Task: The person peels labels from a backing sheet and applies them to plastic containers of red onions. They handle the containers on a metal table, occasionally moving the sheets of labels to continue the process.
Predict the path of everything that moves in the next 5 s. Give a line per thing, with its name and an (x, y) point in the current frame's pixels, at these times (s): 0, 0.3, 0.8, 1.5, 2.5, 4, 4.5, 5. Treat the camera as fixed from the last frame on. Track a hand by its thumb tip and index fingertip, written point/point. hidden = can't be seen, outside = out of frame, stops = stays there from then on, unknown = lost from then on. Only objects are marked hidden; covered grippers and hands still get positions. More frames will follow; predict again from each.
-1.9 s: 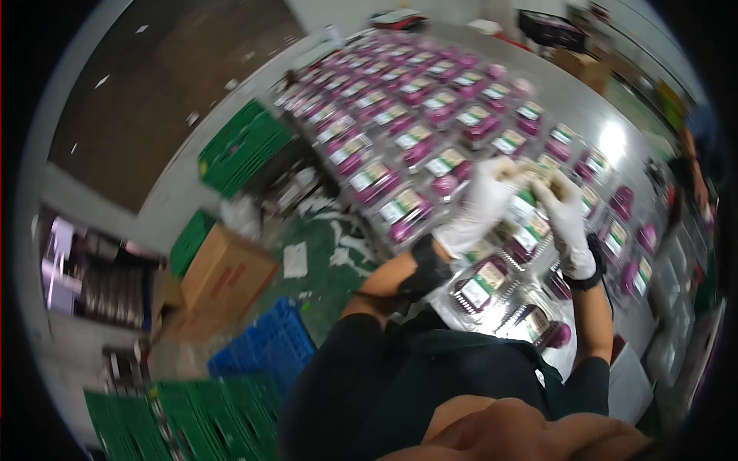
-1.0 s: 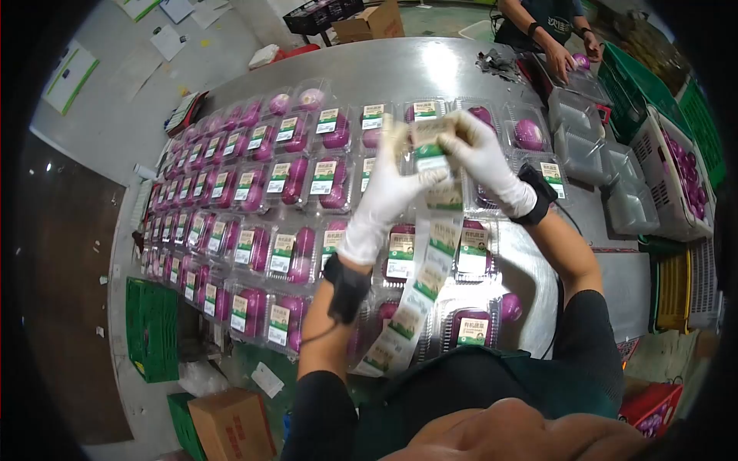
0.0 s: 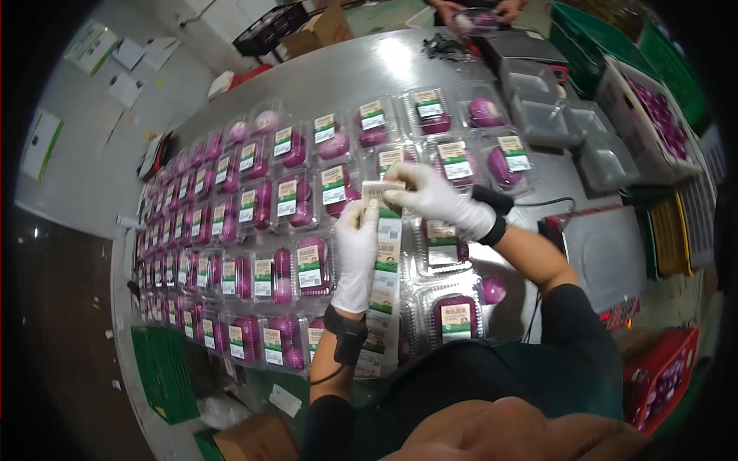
long strip of green and white labels: (384, 277) (392, 322) (406, 302) (354, 313) (341, 402) hidden hidden hidden
white backing sheet of small green stickers: hidden hidden hidden hidden hidden (127, 334) (132, 313) (130, 310)
green and white product label: (384, 202) (384, 247) (495, 84) hidden hidden hidden hidden hidden
left hand: (376, 204)/(376, 197) (388, 252)/(386, 247) (408, 247)/(414, 241) (350, 282)/(355, 263) (329, 392)/(337, 398) (176, 389)/(181, 385) (127, 312)/(127, 307) (127, 307)/(127, 306)
right hand: (389, 193)/(386, 181) (396, 233)/(395, 228) (493, 74)/(500, 73) (498, 95)/(495, 77) (337, 390)/(338, 393) (190, 376)/(192, 379) (141, 331)/(142, 329) (133, 328)/(133, 323)

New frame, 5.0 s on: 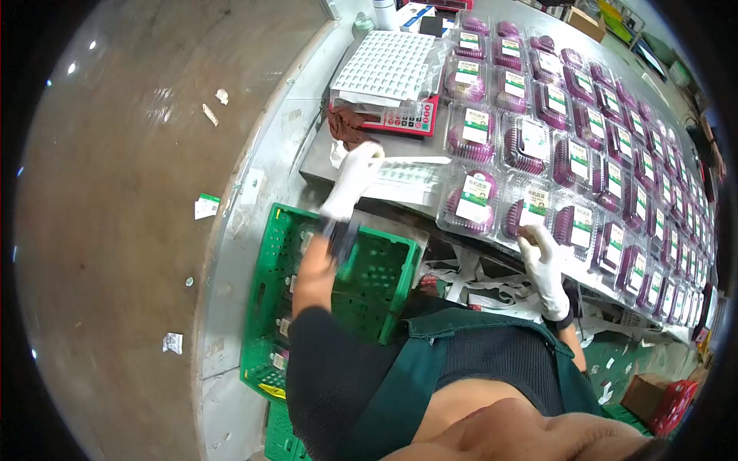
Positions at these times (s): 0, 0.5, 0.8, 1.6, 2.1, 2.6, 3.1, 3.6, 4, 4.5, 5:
white backing sheet of small green stickers: (404, 173) (478, 284) (516, 296) (510, 300) (511, 304) (577, 319) (611, 309) (617, 317) (617, 287) (564, 248) (512, 183)
left hand: (380, 161)/(381, 157) (448, 238)/(449, 236) (499, 241)/(493, 245) (485, 243)/(488, 250) (485, 245)/(489, 252) (566, 263)/(565, 267) (611, 275)/(608, 275) (616, 277)/(612, 280) (598, 248)/(599, 248) (517, 211)/(515, 210) (454, 142)/(455, 148)
right hand: (521, 242)/(522, 230) (495, 255)/(493, 255) (552, 254)/(547, 242) (551, 194)/(567, 175) (584, 209)/(594, 196) (640, 243)/(643, 242) (640, 266)/(645, 258) (663, 270)/(664, 272) (659, 277)/(662, 260) (601, 228)/(593, 234) (549, 185)/(549, 179)

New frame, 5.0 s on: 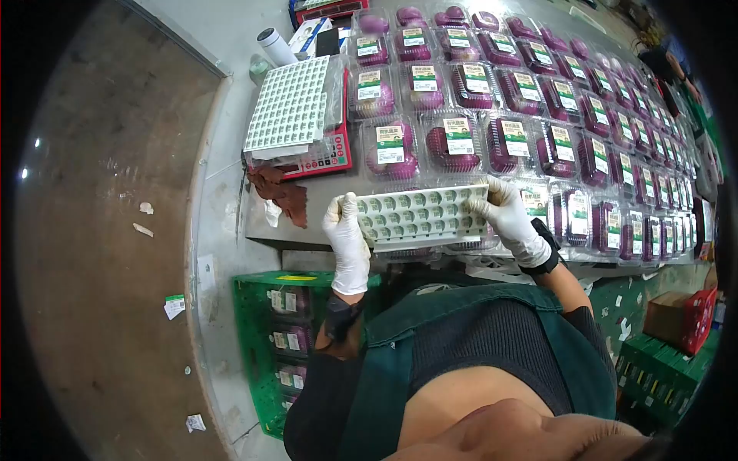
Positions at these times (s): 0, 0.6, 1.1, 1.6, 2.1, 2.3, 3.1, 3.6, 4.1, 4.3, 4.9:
white backing sheet of small green stickers: (422, 217) (438, 206) (439, 204) (437, 209) (431, 218) (415, 230) (427, 227) (475, 217) (483, 208) (486, 218) (575, 229)
left hand: (350, 193)/(354, 198) (389, 189)/(387, 192) (387, 181)/(385, 184) (383, 180)/(383, 184) (379, 180)/(379, 184) (366, 202)/(367, 203) (379, 191)/(379, 194) (429, 170)/(430, 173) (448, 159)/(450, 165) (448, 162)/(451, 168) (546, 176)/(548, 181)
right hand: (468, 201)/(467, 193) (485, 177)/(484, 184) (478, 176)/(478, 186) (491, 160)/(483, 165) (457, 173)/(455, 169) (445, 125)/(445, 122) (494, 108)/(502, 101) (564, 129)/(570, 133) (474, 166)/(476, 155) (483, 185)/(481, 178) (602, 138)/(604, 124)

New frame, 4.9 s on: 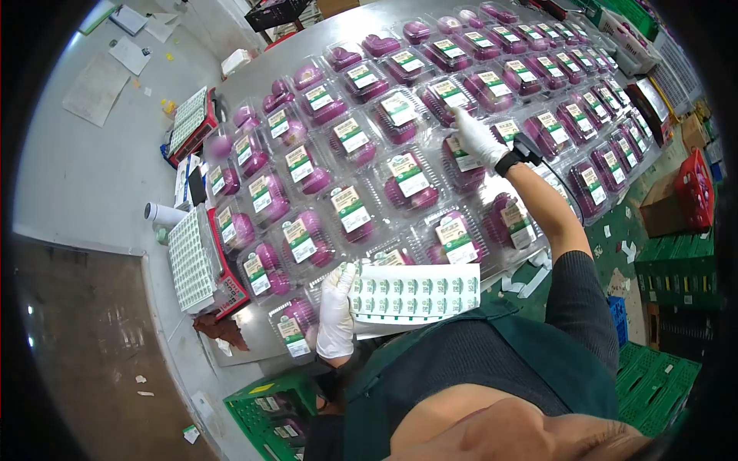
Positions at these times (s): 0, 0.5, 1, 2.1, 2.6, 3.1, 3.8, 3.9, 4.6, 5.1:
white backing sheet of small green stickers: (415, 295) (472, 259) (491, 238) (484, 219) (364, 293) (260, 339) (226, 323) (223, 319) (221, 314) (229, 313)
left hand: (349, 266)/(357, 267) (407, 225)/(413, 226) (434, 203)/(440, 206) (437, 198)/(437, 194) (315, 275)/(317, 273) (230, 313)/(234, 317) (201, 321)/(205, 324) (198, 321)/(202, 322) (204, 318)/(200, 315) (200, 313)/(200, 308)
right hand: (457, 128)/(451, 111) (538, 100)/(543, 93) (561, 94)/(562, 91) (556, 98)/(560, 96) (370, 248)/(352, 236) (203, 285)/(210, 285) (249, 179)/(257, 172) (256, 176)/(265, 167) (226, 275)/(229, 274) (233, 273)/(238, 275)

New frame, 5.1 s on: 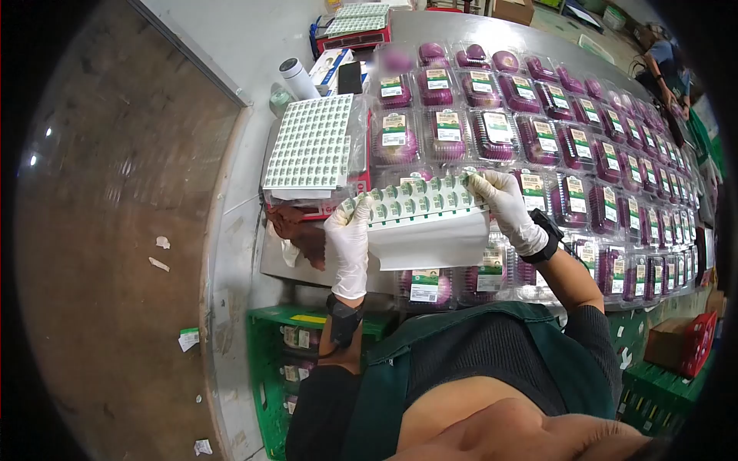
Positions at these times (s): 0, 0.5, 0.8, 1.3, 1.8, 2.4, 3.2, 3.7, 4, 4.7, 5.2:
white backing sheet of small green stickers: (421, 219) (468, 225) (494, 230) (481, 224) (481, 221) (508, 210) (471, 207) (410, 197) (402, 182) (426, 182) (441, 174)
left hand: (367, 199)/(365, 194) (409, 189)/(410, 189) (438, 175)/(437, 174) (433, 181)/(432, 178) (431, 186)/(431, 186) (467, 167)/(466, 163) (434, 160)/(435, 159) (363, 162)/(368, 162) (359, 162)/(363, 163) (379, 155)/(382, 157) (397, 141)/(401, 143)
right hand: (471, 181)/(467, 187) (539, 173)/(529, 175) (522, 181)/(516, 172) (511, 122)/(513, 116) (515, 105)/(520, 93) (581, 127)/(589, 124) (466, 164)/(463, 155) (412, 70)/(415, 68) (385, 67)/(386, 53) (485, 63)/(490, 59) (523, 73)/(528, 76)

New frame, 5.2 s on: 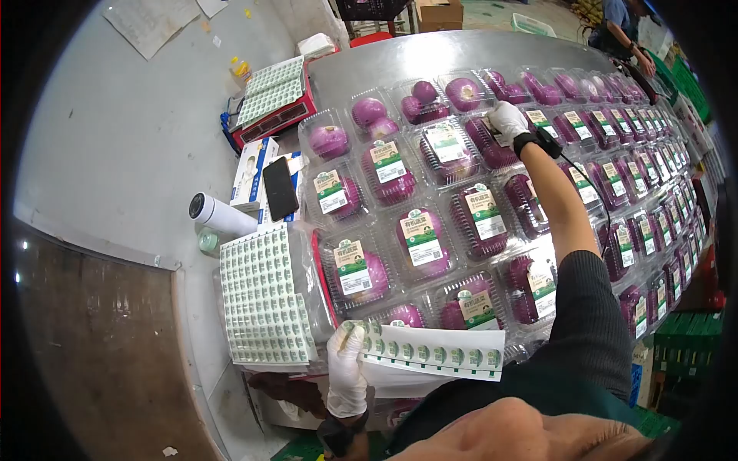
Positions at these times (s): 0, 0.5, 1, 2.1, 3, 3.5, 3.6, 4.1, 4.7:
white backing sheet of small green stickers: (430, 360) (498, 385) (610, 347) (603, 251) (563, 327) (641, 358) (649, 389) (638, 419) (669, 364)
left hand: (360, 327)/(366, 327) (454, 339)/(460, 322) (573, 304)/(574, 295) (573, 224)/(567, 218) (527, 392)/(531, 373) (611, 398)/(611, 387) (619, 410)/(616, 398) (627, 408)/(628, 400) (665, 363)/(664, 356)
right hand: (494, 109)/(499, 109) (470, 350)/(458, 324) (603, 318)/(605, 309) (545, 106)/(547, 100) (570, 108)/(572, 104) (700, 320)/(682, 269) (677, 360)/(681, 327) (671, 388)/(669, 384) (682, 342)/(678, 348)

